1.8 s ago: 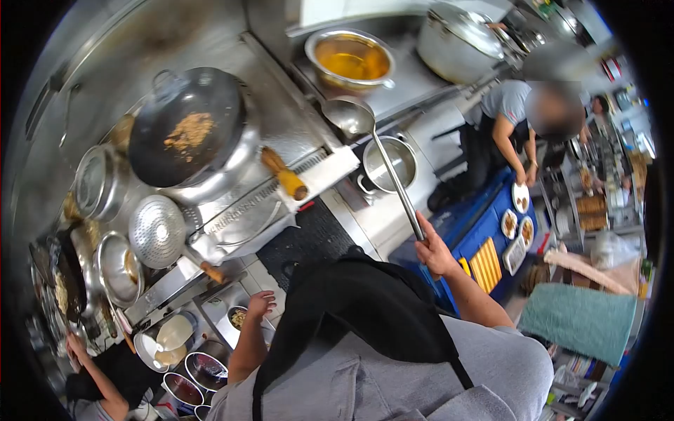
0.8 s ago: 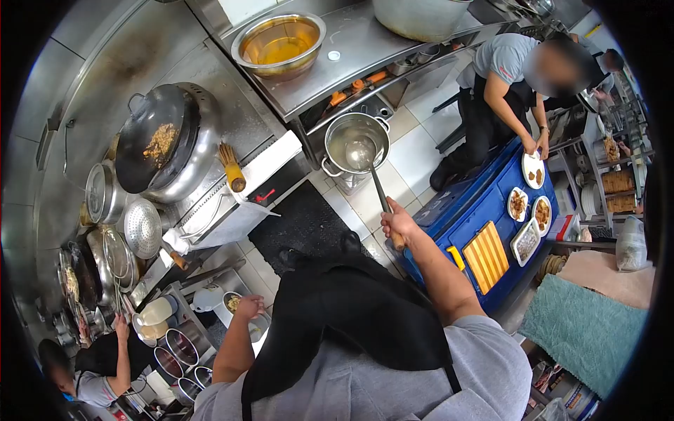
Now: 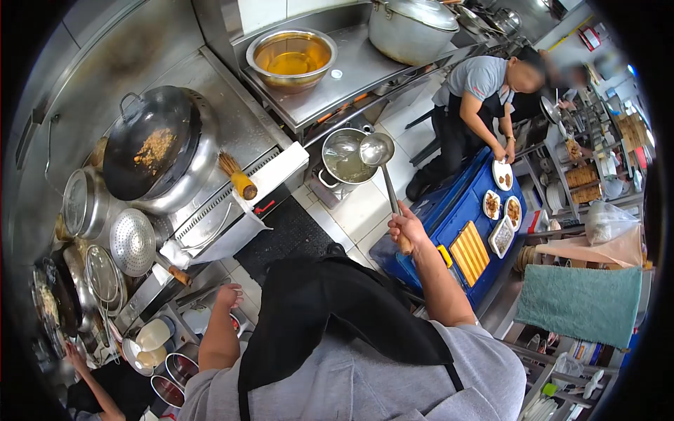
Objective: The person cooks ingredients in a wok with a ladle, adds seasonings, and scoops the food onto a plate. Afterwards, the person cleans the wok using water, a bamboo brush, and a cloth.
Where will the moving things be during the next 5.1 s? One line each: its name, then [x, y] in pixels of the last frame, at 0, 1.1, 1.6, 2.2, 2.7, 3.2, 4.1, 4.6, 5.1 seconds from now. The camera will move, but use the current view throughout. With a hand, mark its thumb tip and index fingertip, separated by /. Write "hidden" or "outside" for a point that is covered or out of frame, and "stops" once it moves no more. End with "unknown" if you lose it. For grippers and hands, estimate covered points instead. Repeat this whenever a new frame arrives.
long steel ladle with wooden grip: [389, 186] [169, 157] [166, 124] [165, 142] [163, 134] [165, 136] [174, 149] [164, 137] [153, 148]
left hand: [238, 292]/[242, 286] [232, 321]/[233, 311] [219, 320]/[219, 313] [240, 319]/[240, 311] [233, 311]/[234, 301] [227, 315]/[227, 306] [228, 313]/[229, 305] [228, 319]/[227, 310] [234, 324]/[233, 315]
right hand: [393, 216]/[399, 202] [233, 200]/[210, 172] [191, 150]/[180, 126] [199, 153]/[181, 135] [182, 156]/[180, 135] [213, 123]/[185, 128] [232, 152]/[205, 142] [188, 155]/[180, 135] [176, 169]/[172, 147]

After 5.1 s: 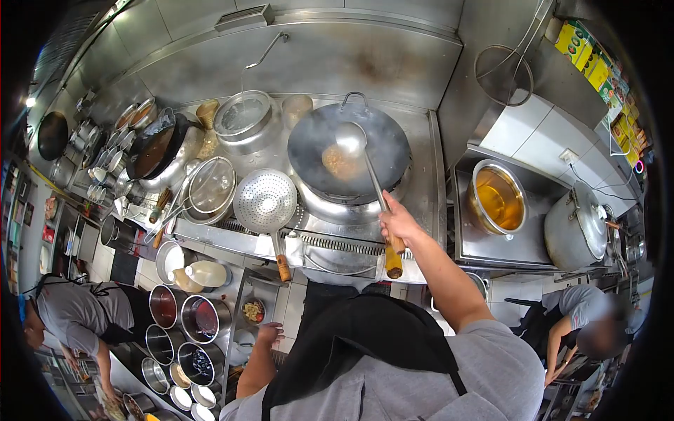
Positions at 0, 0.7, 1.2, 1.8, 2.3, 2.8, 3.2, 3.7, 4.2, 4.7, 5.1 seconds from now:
long steel ladle with wooden grip: [373, 179] [369, 193] [396, 176] [377, 175] [378, 172] [395, 179] [422, 192] [377, 193] [270, 281] [200, 313] [187, 334]
small metal spoon: hidden hidden hidden hidden hidden hidden hidden hidden hidden [175, 410] [195, 413]
left hand: [276, 331]/[282, 325] [277, 327]/[283, 322] [278, 331]/[284, 326] [282, 322]/[288, 318] [281, 335]/[288, 332] [292, 330]/[297, 328] [299, 339]/[300, 336] [225, 401]/[227, 402] [176, 358]/[173, 356] [173, 416]/[176, 412] [191, 419]/[196, 415]
right hand: [379, 217]/[385, 193] [383, 228]/[383, 207] [399, 208]/[405, 187] [383, 214]/[387, 190] [389, 205]/[389, 180] [398, 216]/[403, 192] [447, 233]/[440, 208] [393, 230]/[382, 219] [298, 314]/[286, 302] [240, 348]/[230, 333] [228, 363]/[220, 351]

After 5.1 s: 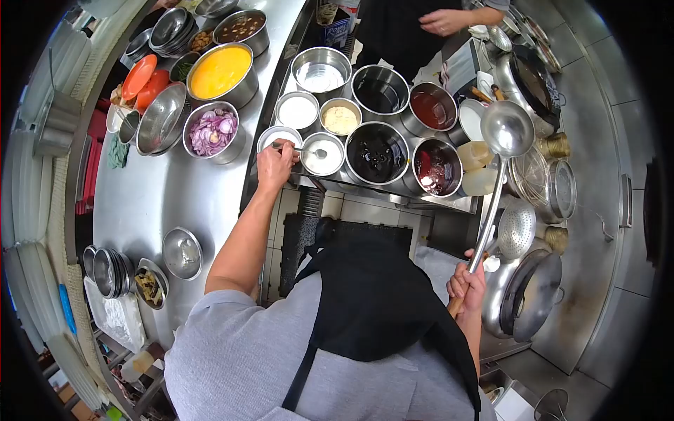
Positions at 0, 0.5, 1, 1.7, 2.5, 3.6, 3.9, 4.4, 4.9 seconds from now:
long steel ladle with wooden grip: [491, 213] [483, 210] [432, 209] [424, 206] [421, 203] [418, 197] [426, 200] [422, 203] [420, 209]
small metal spoon: [301, 149] [302, 154] [317, 136] [282, 111] [279, 116] [319, 119] [324, 117] [323, 111] [286, 129]
left hand: [289, 143]/[293, 148] [283, 149]/[290, 151] [289, 130]/[297, 134] [268, 107]/[273, 110] [264, 115]/[271, 116] [312, 115]/[314, 118] [321, 112]/[321, 117] [305, 107]/[310, 110] [288, 147]/[285, 154]
right hand: [467, 270]/[469, 251] [462, 268]/[463, 250] [444, 283]/[446, 248] [431, 281]/[437, 244] [429, 276]/[435, 239] [426, 273]/[432, 234] [430, 274]/[438, 237] [429, 274]/[436, 235] [429, 281]/[438, 240]

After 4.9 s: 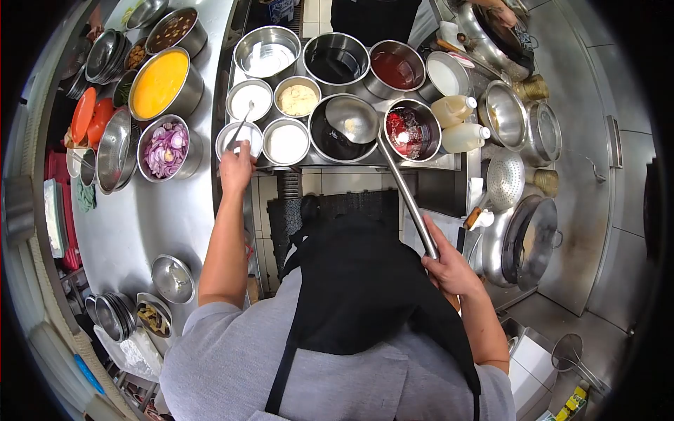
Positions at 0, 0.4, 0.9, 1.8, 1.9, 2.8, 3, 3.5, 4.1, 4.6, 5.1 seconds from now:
long steel ladle with wooden grip: [401, 185] [412, 178] [405, 192] [540, 293] [535, 290] [531, 289] [531, 294] [529, 282] [524, 290] [542, 244] [423, 121]
left hand: [247, 144]/[246, 151] [266, 166]/[266, 183] [317, 203]/[312, 205] [437, 222]/[432, 217] [452, 228]/[447, 223] [437, 216]/[430, 214] [450, 220]/[444, 218] [431, 214]/[425, 212] [429, 200]/[427, 203] [360, 211]/[360, 213] [318, 237]/[321, 236]
right hand: [425, 262]/[427, 216] [437, 275]/[438, 225] [427, 265]/[426, 222] [526, 302]/[532, 297] [521, 296]/[529, 294] [510, 310]/[525, 300] [513, 307]/[530, 303] [506, 314]/[520, 297] [502, 311]/[517, 306] [514, 296]/[529, 277] [437, 173]/[432, 136]

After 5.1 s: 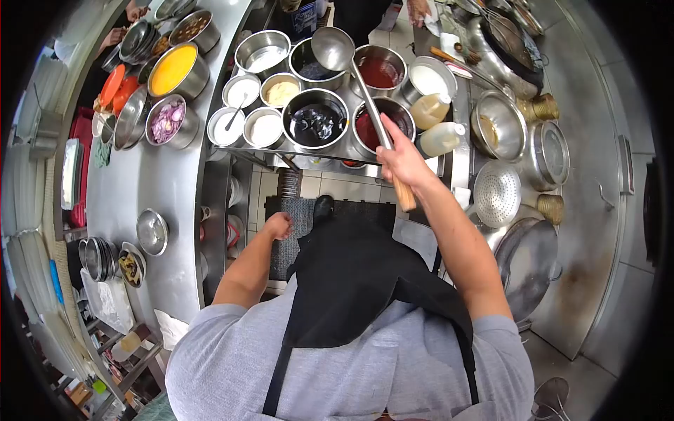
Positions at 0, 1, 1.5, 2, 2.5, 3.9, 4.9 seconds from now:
long steel ladle with wooden grip: [369, 103] [363, 82] [552, 295] [517, 318] [517, 306] [519, 324] [516, 301]
squeeze bottle of pale liquid: [440, 139] [440, 139] [440, 139] [445, 138] [496, 152] [551, 243] [443, 152]
left hand: [289, 224]/[293, 224] [283, 206]/[286, 207] [409, 194]/[409, 179] [456, 156]/[436, 126] [500, 174]/[497, 143] [547, 258]/[563, 238] [435, 130]/[422, 108]
right hand: [379, 153]/[382, 120] [391, 131]/[384, 104] [514, 349]/[534, 322] [492, 327]/[507, 326] [484, 331]/[502, 325] [496, 323]/[511, 327] [487, 335]/[508, 323]

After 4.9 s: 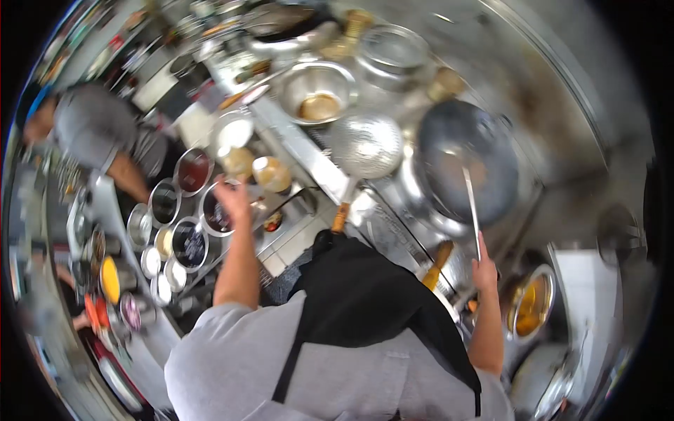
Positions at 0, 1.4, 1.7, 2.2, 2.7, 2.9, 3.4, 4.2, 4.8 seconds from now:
long steel ladle with wooden grip: [472, 205] [477, 222] [486, 218] [496, 227] [470, 218] [494, 224] [485, 235] [482, 225] [478, 227]
dark sauce bottle with white cap: hidden [444, 138] [385, 119] [260, 135] [261, 153] [270, 156] stops
left hand: [242, 177]/[221, 175] [458, 140]/[459, 131] [382, 92]/[380, 86] [247, 110]/[243, 106] [239, 151]/[235, 140] [237, 131]/[234, 112] [340, 158]/[352, 143] [372, 207]/[382, 197] [375, 218]/[383, 211]
right hand: [475, 262]/[485, 232] [449, 263]/[466, 246] [457, 245]/[479, 233] [475, 264]/[496, 243] [452, 264]/[470, 241] [470, 252]/[491, 233] [483, 293]/[485, 264] [465, 246]/[485, 231] [461, 261]/[475, 240]

